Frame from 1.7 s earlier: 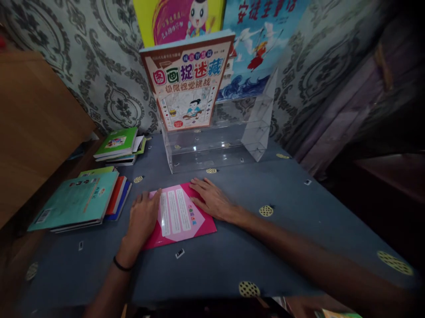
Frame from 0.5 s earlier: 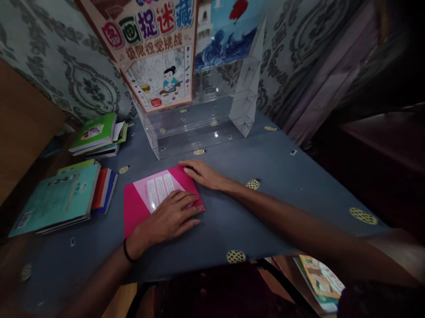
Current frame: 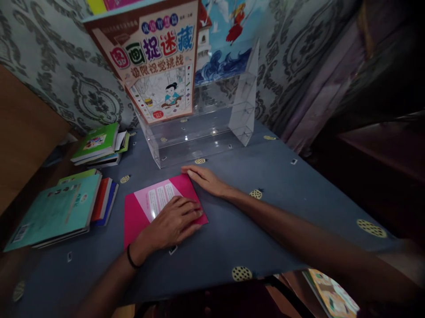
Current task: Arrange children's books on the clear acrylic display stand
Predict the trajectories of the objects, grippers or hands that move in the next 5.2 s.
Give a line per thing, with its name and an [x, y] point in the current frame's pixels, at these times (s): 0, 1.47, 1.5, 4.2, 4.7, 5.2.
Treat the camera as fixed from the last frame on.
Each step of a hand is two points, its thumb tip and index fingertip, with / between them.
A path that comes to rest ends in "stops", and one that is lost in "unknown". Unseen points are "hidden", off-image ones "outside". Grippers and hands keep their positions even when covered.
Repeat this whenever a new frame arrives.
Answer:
pink picture puzzle book: [163, 208] [163, 208] [163, 208] hidden [166, 207] [182, 212]
left hand: [202, 226]/[205, 216] [191, 209]/[200, 202] [191, 209]/[200, 202] unknown
right hand: [187, 172]/[178, 170] [192, 188]/[184, 189] [193, 191]/[183, 190] unknown

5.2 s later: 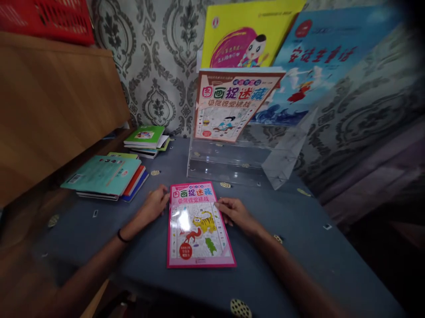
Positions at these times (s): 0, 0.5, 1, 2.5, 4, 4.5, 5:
left hand: [173, 193]/[170, 194] [171, 197]/[174, 190] [169, 201]/[174, 193] [170, 197]/[179, 187] [207, 199]/[211, 192] [212, 197]/[215, 191] [213, 199]/[215, 192]
right hand: [211, 202]/[217, 213] [188, 204]/[185, 197] [163, 205]/[165, 186] [174, 204]/[178, 186] [216, 183]/[208, 178] stops

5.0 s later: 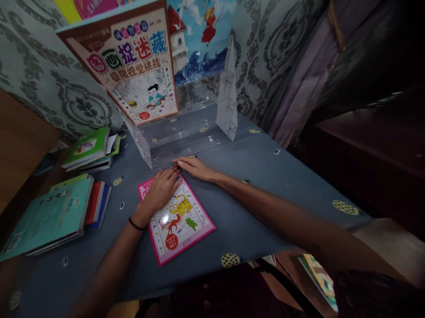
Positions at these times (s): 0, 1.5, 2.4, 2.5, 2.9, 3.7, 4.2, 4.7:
left hand: [180, 180]/[182, 172] [184, 193]/[189, 186] [190, 203]/[193, 193] [190, 205]/[194, 195] [193, 208]/[195, 197] [197, 217]/[199, 205] [199, 226]/[199, 212] [203, 239]/[203, 222]
right hand: [176, 162]/[169, 162] [177, 163]/[170, 166] [179, 162]/[173, 168] [180, 164]/[174, 170] [183, 174]/[176, 178] [183, 177]/[177, 181] [195, 197]/[185, 198] [210, 221]/[197, 216]

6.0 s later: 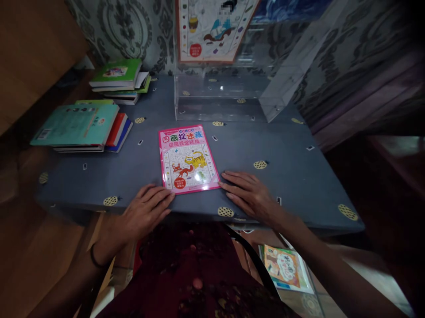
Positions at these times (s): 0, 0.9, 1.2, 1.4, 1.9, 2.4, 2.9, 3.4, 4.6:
pink picture puzzle book: [187, 157] [187, 157] [187, 157] [187, 157] [190, 160] [190, 149] [199, 123] outside outside
left hand: [168, 207]/[177, 197] [160, 208]/[171, 198] [159, 206]/[170, 197] [160, 186]/[165, 174] [162, 153]/[162, 143] [169, 139]/[175, 136] [166, 113]/[175, 113] outside/[175, 3] outside
right hand: [229, 192]/[216, 185] [182, 220]/[175, 193] [217, 205]/[205, 189] [223, 190]/[208, 179] [207, 169]/[200, 153] [210, 159]/[208, 142] [230, 120]/[224, 127] [276, 12]/[270, 30] outside

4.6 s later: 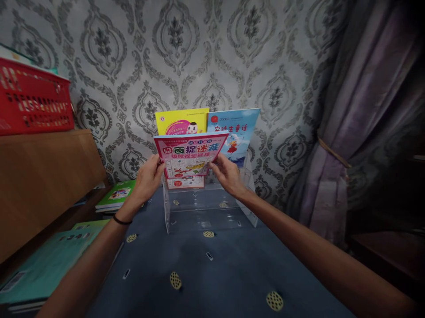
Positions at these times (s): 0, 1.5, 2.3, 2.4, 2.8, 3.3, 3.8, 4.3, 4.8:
pink picture puzzle book: [189, 159] [185, 165] [185, 166] stops
teal book: [53, 261] [53, 261] [53, 261] [53, 261] [53, 261] [53, 261] [53, 261] [53, 261] [49, 285]
left hand: [164, 164]/[164, 168] [163, 168]/[164, 168] [164, 170]/[164, 169] [164, 170]/[164, 169] [164, 172]/[164, 172] [161, 179]/[161, 175] [143, 244]/[148, 237] [99, 256]/[95, 241] [82, 299]/[86, 274]
right hand: [210, 164]/[206, 160] [205, 170]/[201, 168] [205, 170]/[202, 170] [205, 171]/[202, 170] [205, 171]/[202, 170] [206, 174]/[203, 169] [184, 277]/[172, 268] [180, 278]/[173, 271] [178, 280]/[172, 277]

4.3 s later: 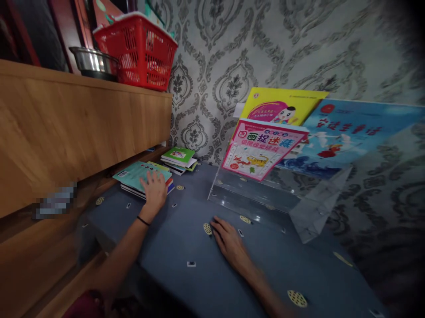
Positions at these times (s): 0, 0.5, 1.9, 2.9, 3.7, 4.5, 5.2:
teal book: [141, 176] [146, 181] [198, 231] [202, 237] stops
left hand: [165, 185]/[164, 176] [157, 201]/[159, 190] [180, 202]/[187, 199] [180, 204]/[188, 202] [185, 205]/[190, 200] stops
right hand: [214, 231]/[208, 224] [213, 231]/[207, 226] [223, 233]/[218, 225] [161, 242]/[158, 228] [164, 239]/[159, 229] [164, 240]/[157, 230] [163, 242]/[161, 229]

